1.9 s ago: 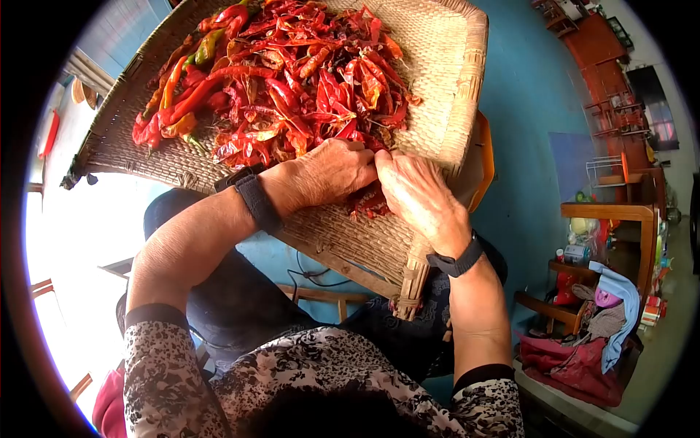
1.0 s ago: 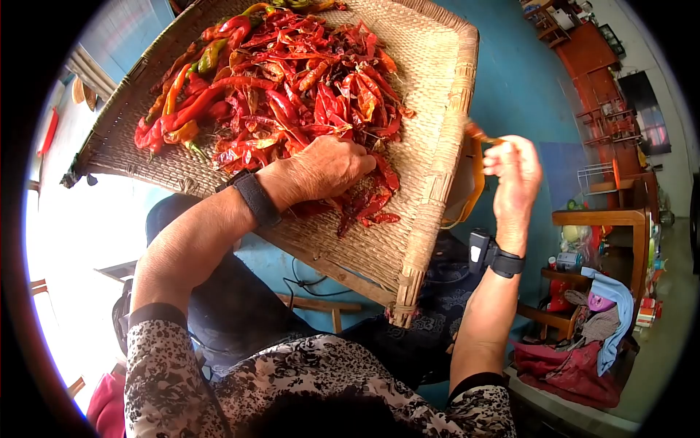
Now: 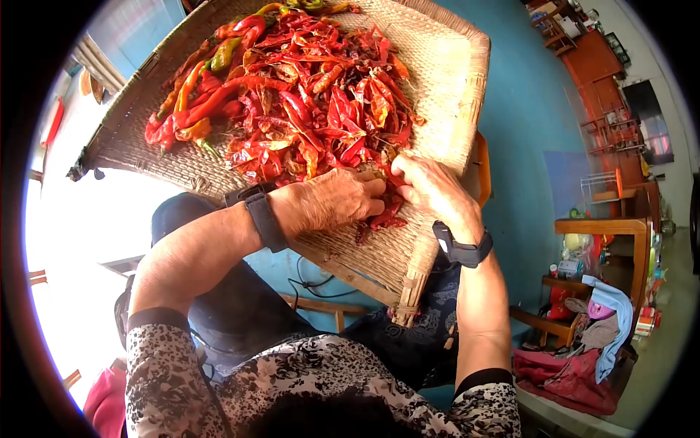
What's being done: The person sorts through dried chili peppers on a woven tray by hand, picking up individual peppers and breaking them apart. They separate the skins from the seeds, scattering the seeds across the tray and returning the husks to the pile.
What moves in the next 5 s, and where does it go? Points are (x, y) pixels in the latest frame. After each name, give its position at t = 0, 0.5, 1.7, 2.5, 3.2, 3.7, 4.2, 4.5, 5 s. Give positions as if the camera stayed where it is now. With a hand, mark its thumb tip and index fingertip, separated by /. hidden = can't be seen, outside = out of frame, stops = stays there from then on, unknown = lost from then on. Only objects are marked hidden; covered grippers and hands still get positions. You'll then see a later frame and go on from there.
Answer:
red dried chili pepper: (395, 178) (428, 157) hidden hidden hidden hidden hidden hidden hidden
red dried chili pepper: hidden hidden hidden hidden (387, 200) (401, 183) (485, 151) hidden hidden
red dried chili pepper: hidden hidden hidden hidden hidden hidden hidden (396, 180) (480, 130)
left hand: (361, 213)/(370, 204) (363, 193)/(373, 188) (383, 212)/(383, 196) (374, 157)/(370, 153) (374, 201)/(374, 189) (393, 175)/(390, 166) (360, 204)/(362, 191) (374, 183)/(372, 172) (360, 184)/(351, 168)
right hand: (404, 187)/(402, 171) (426, 161)/(433, 174) (498, 142)/(499, 144) (381, 188)/(393, 179) (395, 210)/(402, 194) (393, 190)/(407, 179) (492, 158)/(506, 147) (395, 186)/(401, 173) (485, 137)/(483, 144)

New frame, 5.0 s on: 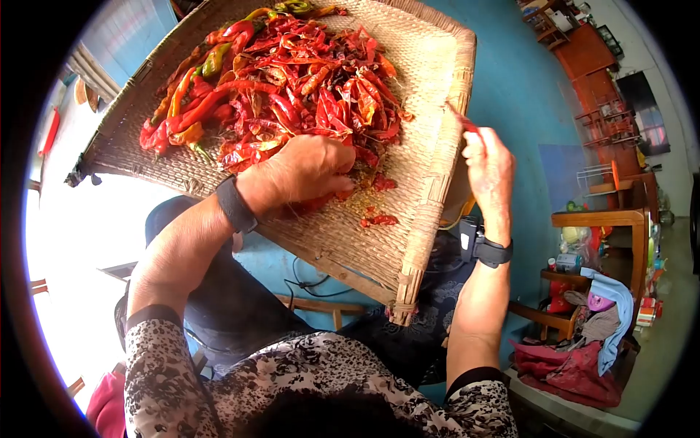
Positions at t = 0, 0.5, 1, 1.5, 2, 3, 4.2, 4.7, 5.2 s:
small red dried chili piece: (381, 220) (381, 220) (381, 220) (381, 220) (381, 220) (381, 220) (381, 220) (381, 220) (369, 165)
left hand: (349, 181)/(339, 165) (341, 180)/(338, 174) (378, 166)/(378, 160) (369, 192)/(373, 173) (358, 186)/(363, 177) (374, 202)/(384, 187) (368, 222)/(379, 213) (361, 218)/(366, 207) (365, 173)/(370, 164)
right hand: (472, 129)/(470, 136) (414, 159)/(417, 146) (373, 178)/(377, 160) (481, 142)/(489, 140) (394, 173)/(390, 158) (476, 147)/(482, 132) (466, 140)/(467, 133) (377, 172)/(381, 163) (374, 168)/(385, 162)

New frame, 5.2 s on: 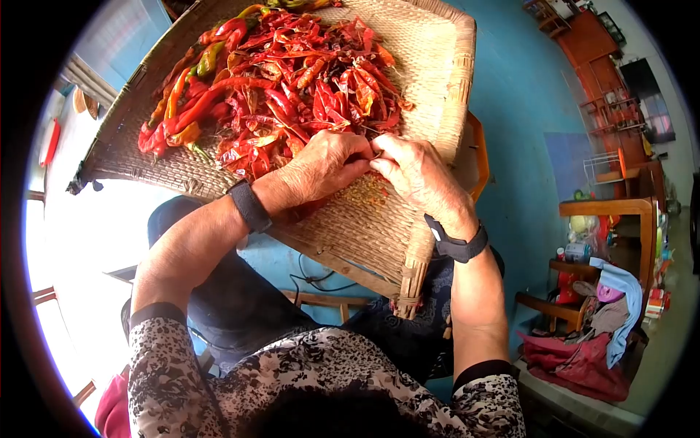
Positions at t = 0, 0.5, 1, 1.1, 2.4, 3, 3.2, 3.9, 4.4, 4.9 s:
long red dried chili pepper: hidden hidden hidden hidden hidden (341, 142) (341, 142) (359, 89) (390, 121) (391, 147)
small red dried chili piece: (369, 157) (365, 147) (496, 130) hidden hidden hidden hidden hidden hidden hidden
curved red dried chili pepper: hidden hidden hidden hidden (375, 114) (502, 133) hidden hidden hidden hidden
left hand: (364, 165)/(369, 155) (360, 155)/(353, 146) (266, 118)/(254, 97) (274, 123)/(266, 100) (354, 124)/(373, 96) (351, 238)/(378, 208) (355, 217)/(378, 199) (343, 108)/(337, 98) (366, 137)/(361, 135) (371, 167)/(369, 151)
right hand: (373, 159)/(384, 152) (369, 148)/(376, 146) (511, 121)/(515, 116) (500, 128)/(506, 120) (364, 144)/(375, 129) (496, 141)/(501, 144) (487, 137)/(494, 127) (399, 151)/(399, 146) (380, 153)/(388, 135) (396, 135)/(390, 137)

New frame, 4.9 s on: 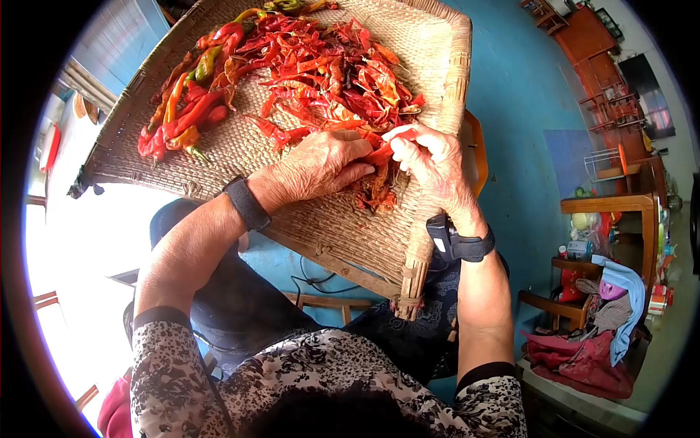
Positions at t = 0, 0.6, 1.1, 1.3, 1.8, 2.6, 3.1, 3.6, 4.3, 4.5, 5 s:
long red dried chili pepper: (388, 147) (465, 113) (476, 111) (453, 118) (432, 127) (418, 135) (410, 141) (387, 154) (371, 168) (374, 165) (499, 116)
left hand: (369, 168)/(367, 152) (359, 175)/(366, 163) (354, 170)/(366, 161) (352, 171)/(365, 164) (352, 175)/(364, 165) (353, 175)/(362, 168) (353, 175)/(360, 170) (356, 177)/(363, 171) (356, 180)/(368, 172) (359, 180)/(373, 167) (364, 167)/(361, 156)
right hand: (393, 135)/(387, 137) (487, 104)/(470, 111) (502, 102)/(484, 97) (471, 102)/(455, 105) (437, 111)/(432, 116) (423, 119)/(420, 127) (411, 128)/(410, 132) (388, 151)/(394, 151) (375, 180)/(380, 167) (378, 177)/(385, 167) (495, 111)/(493, 117)

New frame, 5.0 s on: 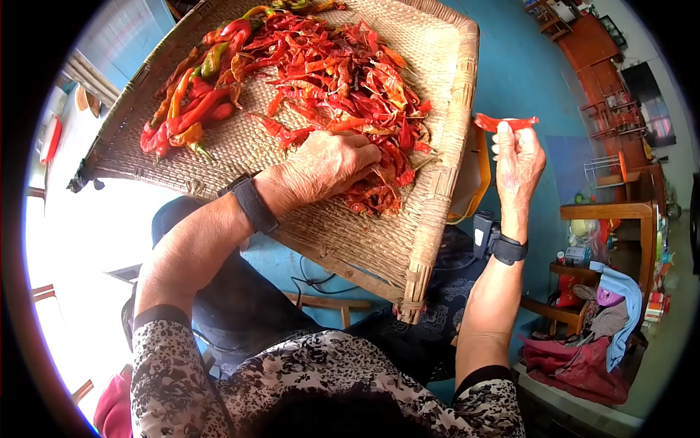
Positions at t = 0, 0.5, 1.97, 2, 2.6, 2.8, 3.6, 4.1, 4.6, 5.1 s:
slender red dried chili pepper: hidden hidden hidden hidden (383, 147) (398, 137) hidden hidden hidden hidden
curled red dried chili pepper: hidden hidden hidden hidden hidden hidden (378, 148) (384, 145) (480, 140) hidden
left hand: (371, 170)/(368, 160) (382, 164)/(376, 158) (357, 169)/(357, 161) (353, 169)/(353, 161) (379, 156)/(375, 142) (374, 157)/(365, 147) (360, 174)/(360, 165) (371, 150)/(376, 145) (379, 146)/(373, 150) (362, 87)/(382, 105)
right hand: (502, 119)/(500, 125) (389, 152)/(389, 139) (402, 145)/(402, 136) (396, 146)/(396, 136) (388, 142)/(391, 139) (433, 121)/(428, 120) (383, 160)/(387, 148) (386, 149)/(393, 150) (494, 127)/(500, 118) (353, 185)/(357, 166)

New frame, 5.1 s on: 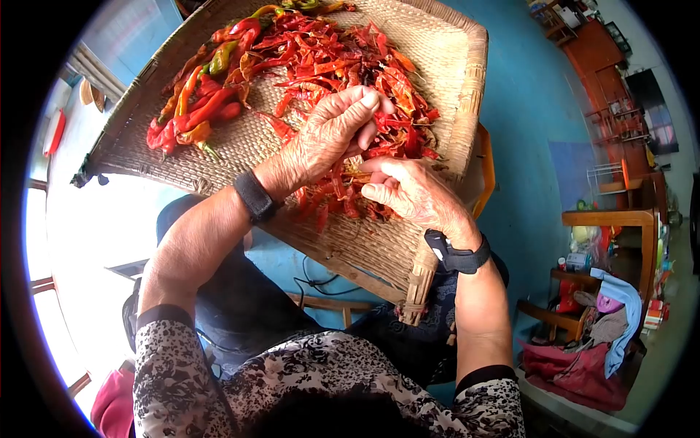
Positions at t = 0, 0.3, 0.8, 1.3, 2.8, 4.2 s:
left hand: (374, 92)/(392, 110) (379, 89)/(400, 112) (377, 88)/(399, 125) (383, 93)/(401, 130) (380, 205)/(389, 191) (379, 203)/(387, 193)
right hand: (362, 189)/(365, 170) (359, 191)/(362, 182) (358, 180)/(361, 182) (340, 190)/(341, 203) (458, 155)/(466, 148) (446, 155)/(448, 149)

